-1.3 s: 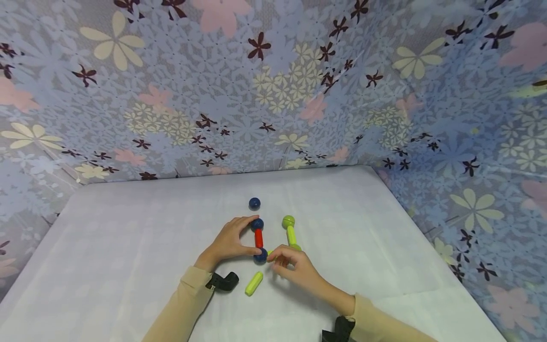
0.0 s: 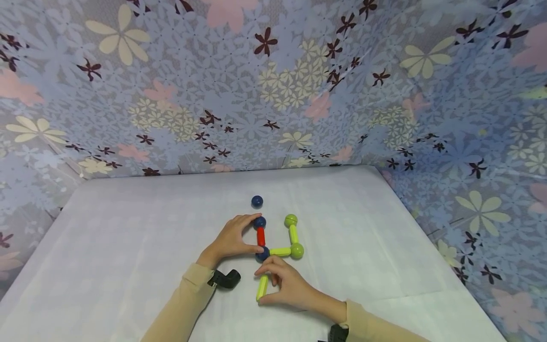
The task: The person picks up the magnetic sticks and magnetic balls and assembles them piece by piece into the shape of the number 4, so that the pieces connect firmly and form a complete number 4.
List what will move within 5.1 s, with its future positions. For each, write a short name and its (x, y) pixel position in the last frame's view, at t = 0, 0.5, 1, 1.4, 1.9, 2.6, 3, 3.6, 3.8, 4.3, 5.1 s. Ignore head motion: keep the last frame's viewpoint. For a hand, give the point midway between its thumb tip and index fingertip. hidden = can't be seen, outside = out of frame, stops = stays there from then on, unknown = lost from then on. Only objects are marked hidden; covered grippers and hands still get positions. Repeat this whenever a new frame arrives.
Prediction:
lime green magnetic stick: (262, 288) (263, 284) (275, 294) (286, 285) (298, 273) (302, 269) stops
right hand: (263, 286) (262, 286) (276, 291) (288, 283) (301, 273) (305, 274) (306, 271) (308, 258) (310, 246) (288, 214) (264, 196)

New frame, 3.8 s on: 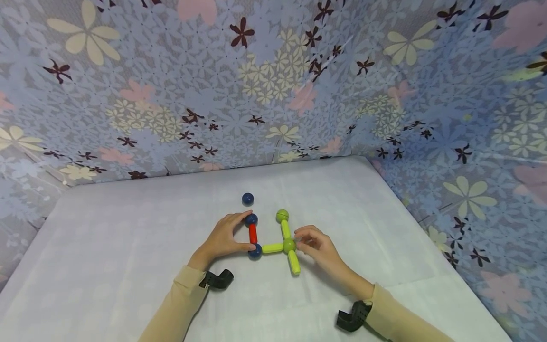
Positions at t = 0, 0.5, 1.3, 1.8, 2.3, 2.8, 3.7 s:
dark blue magnetic ball: (248, 199) (248, 199) (248, 199) (247, 198) (249, 200) (251, 205) (288, 249)
right hand: (302, 240) (278, 210) (254, 192) (251, 195) (252, 197) (256, 201) (291, 245)

